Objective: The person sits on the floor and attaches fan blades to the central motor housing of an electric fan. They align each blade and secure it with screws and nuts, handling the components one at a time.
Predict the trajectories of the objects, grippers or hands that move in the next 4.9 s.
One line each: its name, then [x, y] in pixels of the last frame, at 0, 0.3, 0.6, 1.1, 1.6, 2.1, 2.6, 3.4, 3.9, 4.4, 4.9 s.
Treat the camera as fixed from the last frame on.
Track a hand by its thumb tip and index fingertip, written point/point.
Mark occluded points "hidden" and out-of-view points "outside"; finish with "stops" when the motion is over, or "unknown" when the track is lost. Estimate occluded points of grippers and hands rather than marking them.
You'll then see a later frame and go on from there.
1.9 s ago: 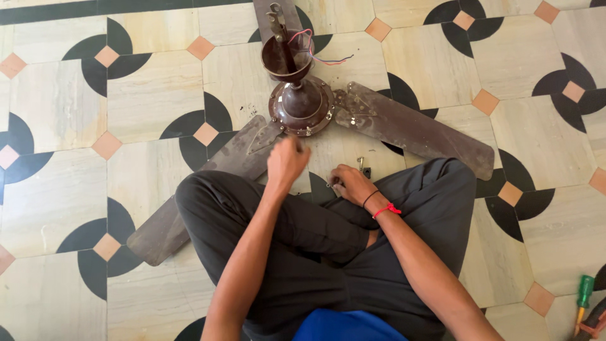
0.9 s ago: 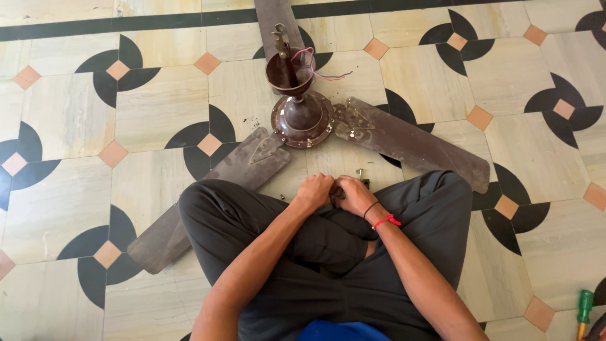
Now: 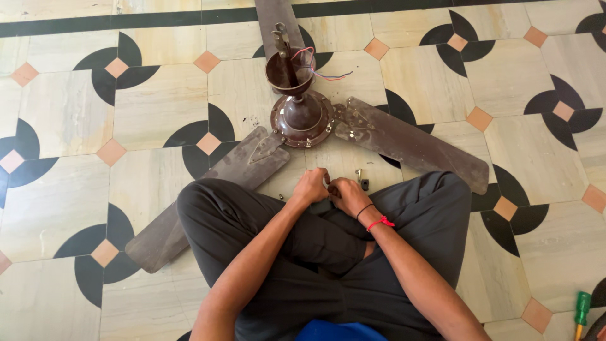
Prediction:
left hand: [328, 192]/[327, 181] [327, 193]/[329, 181] [327, 196]/[326, 185] [324, 192]/[326, 186] [324, 191]/[324, 186] [322, 192]/[323, 186] [322, 191]/[324, 185] [324, 192]/[327, 187] [322, 189]/[326, 186] [320, 186]/[325, 185] [317, 178]/[317, 176]
right hand: [332, 198]/[331, 190] [334, 198]/[332, 192] [335, 197]/[333, 191] [331, 195]/[333, 190] [335, 189]/[332, 187] [334, 189]/[332, 184] [333, 190]/[332, 185] [333, 190]/[334, 186] [337, 188]/[340, 186] [336, 192]/[337, 189] [352, 170]/[353, 168]

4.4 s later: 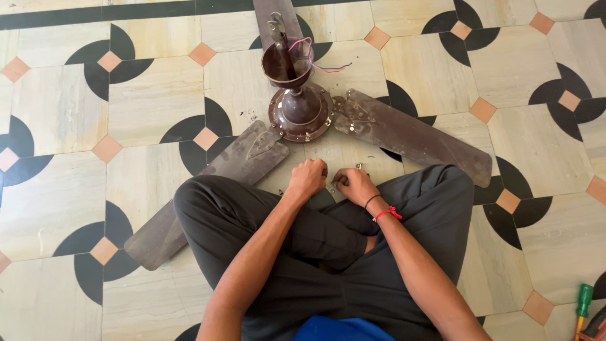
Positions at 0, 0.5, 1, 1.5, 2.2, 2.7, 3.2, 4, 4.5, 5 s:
left hand: [319, 178]/[324, 176] [316, 170]/[316, 167] [299, 190]/[299, 184] [322, 173]/[318, 170] [326, 185]/[324, 178] [321, 173]/[320, 170] [322, 205]/[320, 197] [315, 176]/[318, 175] [314, 175]/[318, 173] [319, 181]/[323, 173]
right hand: [336, 184]/[336, 181] [351, 162]/[352, 160] [367, 152]/[367, 152] [362, 154]/[362, 154] [390, 143]/[388, 143] [376, 151]/[373, 153] [341, 191]/[342, 190] [322, 207]/[313, 203] [318, 212]/[298, 200] [346, 174]/[343, 162]

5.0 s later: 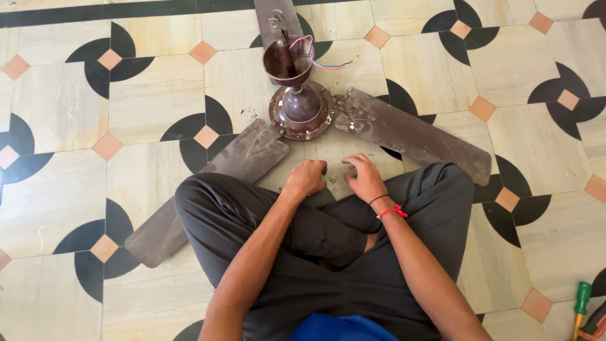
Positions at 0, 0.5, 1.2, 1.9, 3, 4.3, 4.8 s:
small black rubber bushing: [366, 175] [366, 175] [366, 175] [358, 176] [349, 184] stops
long silver bolt: [360, 165] [360, 165] [360, 165] [351, 165] [344, 171] stops
left hand: [319, 181]/[322, 173] [323, 180]/[324, 175] [319, 169]/[325, 161] [320, 167]/[325, 162] [320, 170]/[326, 162] [306, 132]/[303, 132] [286, 125]/[288, 127]
right hand: [346, 174]/[343, 162] [341, 181]/[335, 174] [371, 160]/[365, 151] [367, 165]/[360, 158] [379, 164]/[369, 150] [323, 198]/[342, 204] [305, 207]/[311, 207]

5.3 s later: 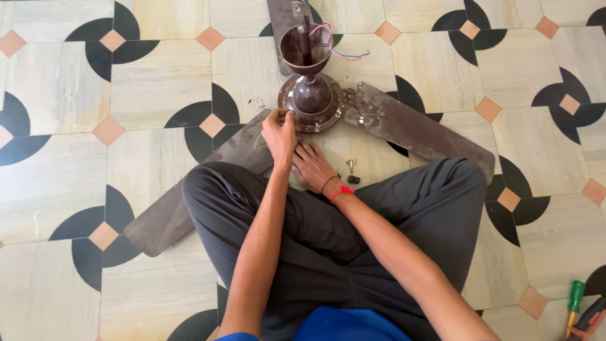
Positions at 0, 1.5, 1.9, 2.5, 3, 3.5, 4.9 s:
left hand: [289, 112]/[291, 114] [290, 112]/[292, 113] [292, 111]/[294, 113] [293, 115]/[295, 117] [296, 117]/[298, 120] [300, 121]/[302, 123] [338, 178]/[341, 170]
right hand: [291, 167]/[290, 149] [360, 129]/[380, 120] [324, 159]/[332, 139] [299, 197]/[291, 194] [331, 191]/[327, 188] [348, 181]/[345, 176] [356, 171]/[355, 167]

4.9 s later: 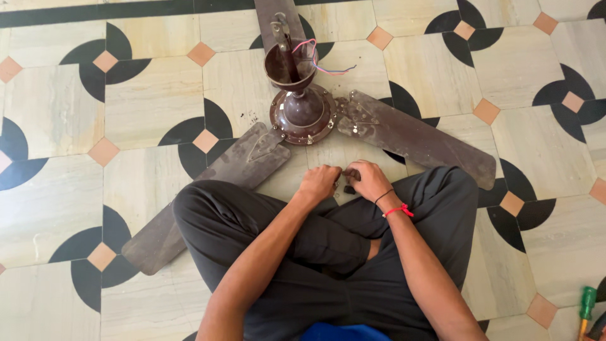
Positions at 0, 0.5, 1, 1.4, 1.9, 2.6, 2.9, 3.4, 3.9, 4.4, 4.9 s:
left hand: [332, 185]/[335, 176] [324, 176]/[328, 171] [321, 174]/[326, 170] [336, 172]/[337, 165] [336, 169]/[337, 164] [337, 170]/[335, 165] [335, 171]/[335, 166] [337, 171]/[336, 167] [335, 170]/[334, 165] stops

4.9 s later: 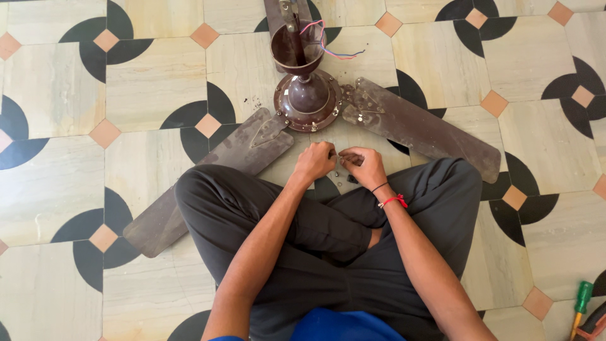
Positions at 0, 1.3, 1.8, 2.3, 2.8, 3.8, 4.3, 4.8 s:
small metal screw: [337, 155] [340, 156] [341, 156] [329, 138] [330, 126] [335, 111] stops
left hand: [333, 158]/[333, 154] [340, 162]/[337, 153] [338, 160]/[340, 152] [329, 141]/[330, 135] [330, 128]/[329, 124] [337, 114]/[336, 106] [336, 118]/[334, 112] [337, 121]/[334, 107]

